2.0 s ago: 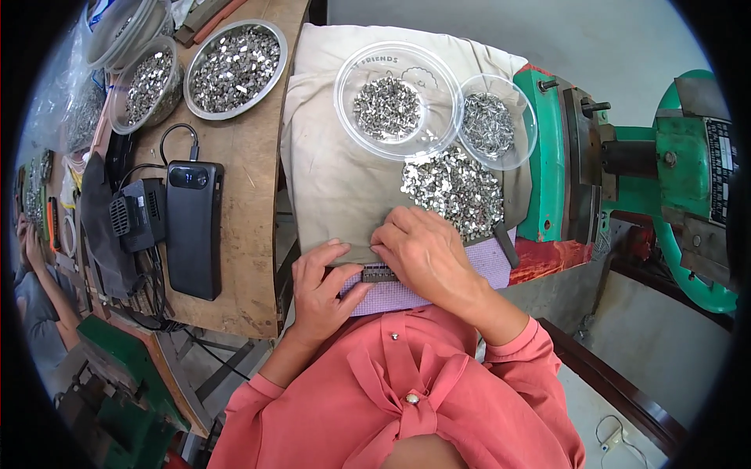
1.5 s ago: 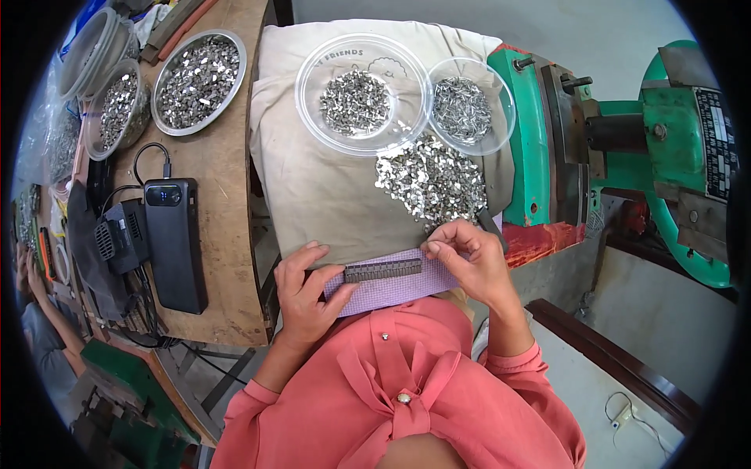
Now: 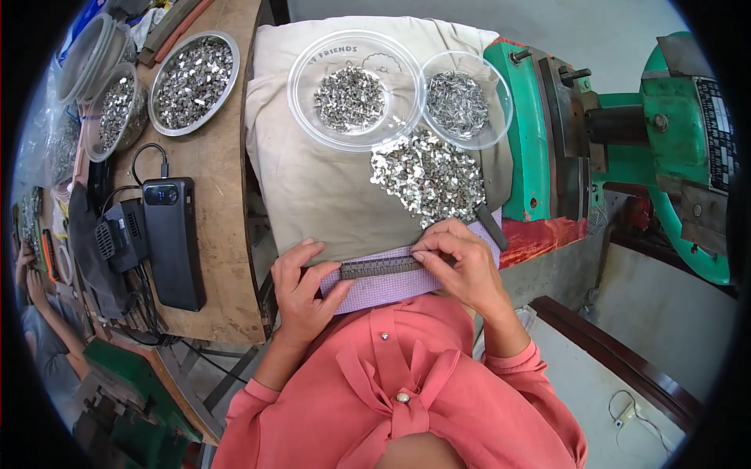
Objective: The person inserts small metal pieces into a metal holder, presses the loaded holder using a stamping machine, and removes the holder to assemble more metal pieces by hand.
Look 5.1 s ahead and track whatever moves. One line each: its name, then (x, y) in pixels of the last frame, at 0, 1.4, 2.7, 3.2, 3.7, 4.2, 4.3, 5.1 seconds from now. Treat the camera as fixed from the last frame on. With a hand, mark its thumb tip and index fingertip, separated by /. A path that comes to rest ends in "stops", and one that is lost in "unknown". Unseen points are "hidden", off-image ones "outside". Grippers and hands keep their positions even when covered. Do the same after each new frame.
small metal pin: hidden hidden hidden (443, 99) (444, 208) (412, 241) (412, 241) (421, 241)
right hand: (419, 258)/(419, 250) (450, 226)/(453, 214) (436, 100)/(443, 101) (450, 101)/(452, 97) (452, 207)/(448, 207) (419, 245)/(421, 238) (419, 245)/(422, 238) (424, 250)/(425, 237)

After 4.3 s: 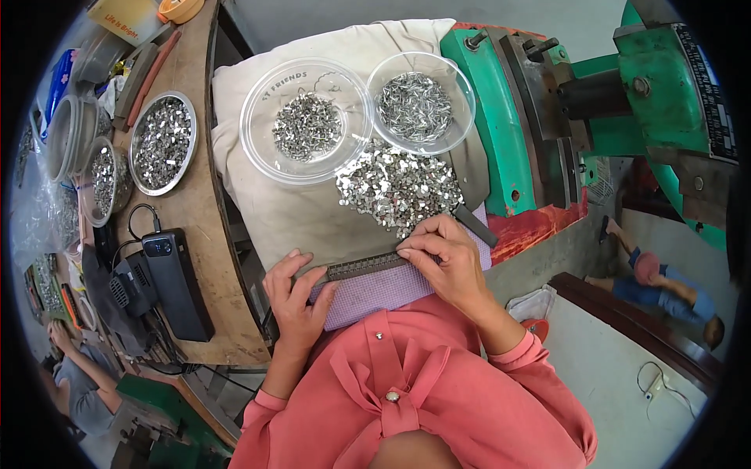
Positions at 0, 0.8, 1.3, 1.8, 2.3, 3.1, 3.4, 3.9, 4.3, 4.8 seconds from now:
left hand: (335, 286)/(320, 272) (334, 287)/(322, 274) (334, 289)/(323, 275) (334, 289)/(323, 275) (340, 286)/(331, 274) (349, 284)/(341, 273) (347, 283)/(338, 272) (346, 285)/(335, 273) stops
right hand: (404, 254)/(405, 246) (409, 257)/(408, 245) (413, 271)/(414, 262) stops

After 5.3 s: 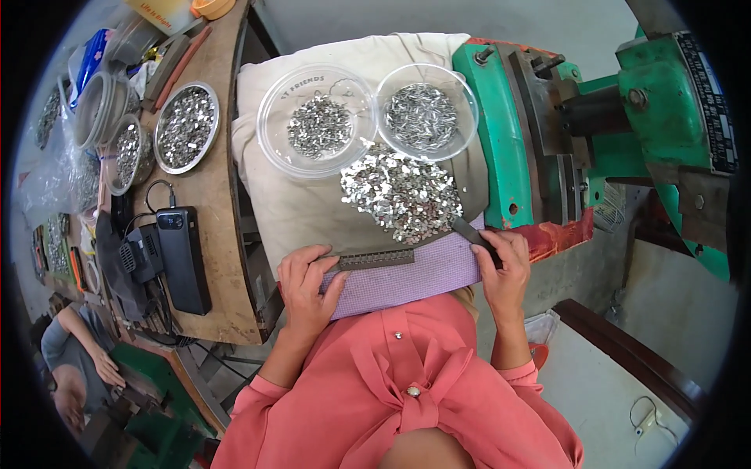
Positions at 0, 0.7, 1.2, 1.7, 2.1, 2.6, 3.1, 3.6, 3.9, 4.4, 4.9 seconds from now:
slotted dark metal holder bar: (375, 260) (366, 264) (361, 257) (375, 257) (379, 275) (386, 264) (527, 229) (551, 223) (549, 247) (543, 236) (539, 186)
flat dark metal cover strip: (474, 237) (368, 260) (362, 264) (378, 265) (378, 270) (390, 260) (541, 230) (562, 227) (559, 249) (550, 237) (547, 188)
left hand: (342, 276)/(332, 261) (331, 268)/(324, 267) (341, 272)/(331, 272) (341, 274)/(331, 272) (343, 288)/(341, 270) (352, 277)/(353, 260) (514, 208)/(519, 199) (557, 197)/(557, 190) (557, 216)/(553, 208) (541, 215)/(545, 205) (527, 214)/(558, 197)
right hand: (475, 251)/(484, 233) (393, 269)/(388, 252) (385, 273)/(381, 255) (411, 269)/(417, 250) (412, 277)/(414, 261) (422, 269)/(425, 253) (540, 254)/(558, 246) (553, 248)/(571, 244) (547, 263)/(565, 261) (542, 248)/(559, 244) (569, 214)/(574, 202)

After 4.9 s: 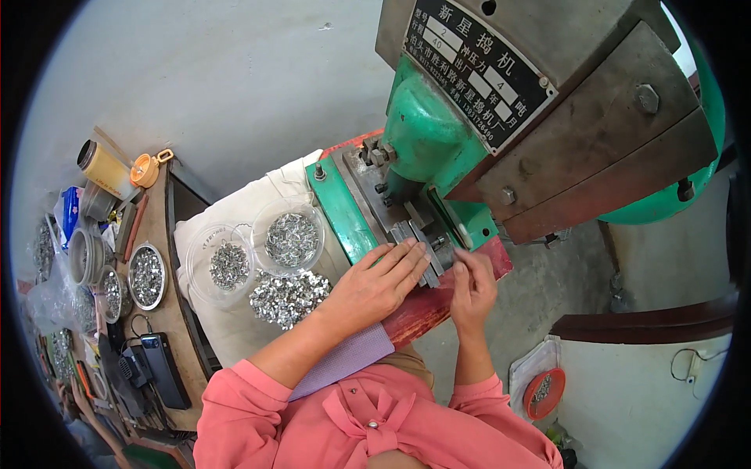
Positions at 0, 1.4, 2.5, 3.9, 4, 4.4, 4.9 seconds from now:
slotted dark metal holder bar: (417, 253) (419, 252) (419, 252) (414, 217) (413, 215) stops
flat dark metal cover strip: (421, 252) (424, 251) (424, 250) (418, 216) (418, 213) stops
green press handwheel: (669, 203) (669, 203) (680, 196) (681, 204) (684, 211) stops
steel sliding die fixture: (422, 238) (422, 238) (424, 244) (419, 216) stops
left hand: (402, 284)/(425, 257) (399, 291)/(417, 261) (418, 289)/(389, 225) unknown
right hand: (454, 265)/(455, 251) (437, 234)/(434, 237) (658, 203)/(647, 180) unknown

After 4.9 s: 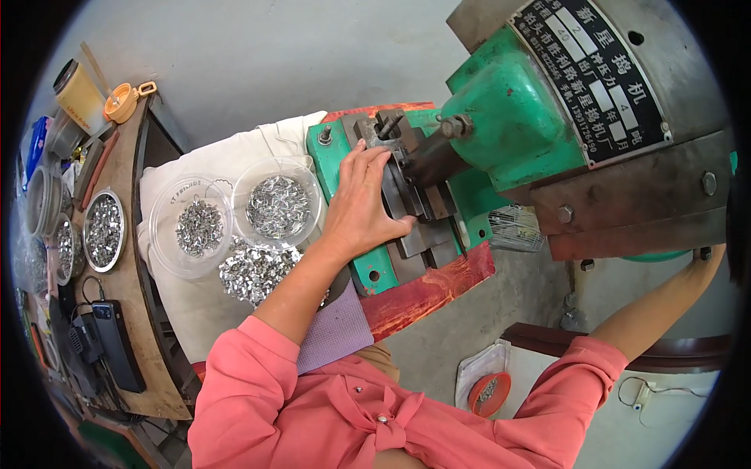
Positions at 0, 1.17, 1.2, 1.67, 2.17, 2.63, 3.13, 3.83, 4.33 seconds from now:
slotted dark metal holder bar: (412, 197) (416, 198) (414, 197) (413, 203) (424, 202) (417, 199) (426, 198) (409, 219) (410, 238)
flat dark metal cover strip: (417, 196) (420, 197) (418, 196) (417, 202) (429, 201) (421, 198) (431, 197) (414, 218) (415, 237)
green press handwheel: (661, 256) hidden hidden hidden hidden (659, 256) (649, 257) (648, 257) (675, 249)
steel sliding die fixture: (421, 199) (424, 201) (422, 200) (421, 204) (434, 203) (425, 201) (435, 199) (419, 215) (422, 232)
left hand: (404, 219)/(388, 152) (408, 222)/(388, 156) (407, 223)/(388, 156) (401, 224)/(386, 157) (413, 220)/(398, 154) (408, 220)/(390, 156) (413, 218)/(402, 150) (399, 247)/(386, 180) (401, 272)/(391, 206)
right hand: (726, 178)/(720, 161) (712, 218)/(716, 208) (710, 218)/(714, 209) (726, 243)/(729, 240) (652, 243)/(664, 241) (703, 220)/(701, 212) (696, 218)/(693, 211) (702, 216)/(697, 208) (680, 231)/(671, 227)

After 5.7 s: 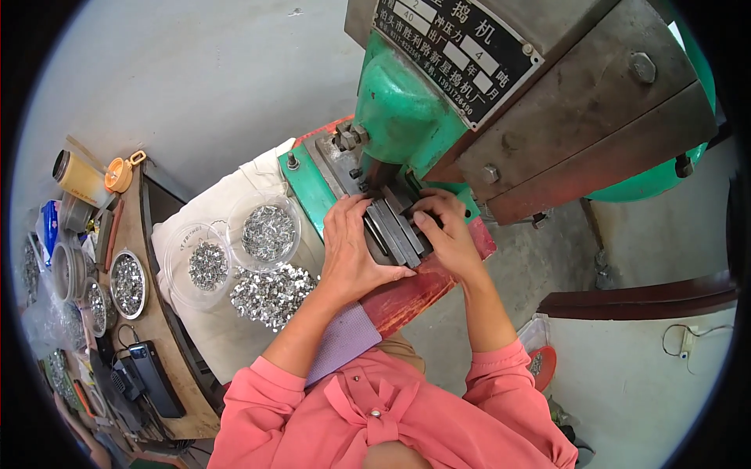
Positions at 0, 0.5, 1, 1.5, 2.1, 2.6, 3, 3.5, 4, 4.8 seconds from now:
slotted dark metal holder bar: (395, 232) (405, 231) (398, 335) (290, 350) (272, 352) (280, 353) (269, 356) (266, 374) (197, 264) (281, 367)
flat dark metal cover strip: (400, 231) (392, 238) (366, 347) (237, 357) (215, 360) (327, 326) (277, 336) stops
steel sliding die fixture: (399, 226) (396, 208) stops
left hand: (405, 272)/(368, 199) (393, 273)/(366, 205) (335, 346)/(329, 307) (272, 360)/(275, 349) (252, 353)/(268, 345) (239, 346)/(266, 344) (237, 344)/(263, 343) (257, 364)/(278, 369) (191, 293)/(195, 278) (263, 363)/(283, 365)
right hand: (415, 216)/(414, 219) (410, 272)/(426, 270) (416, 346)/(411, 338) (304, 347)/(307, 332) (294, 363)/(281, 350) (373, 332)/(373, 314) (288, 363)/(270, 345) (281, 370)/(259, 360) (300, 354)/(292, 340) (304, 363)/(290, 344)

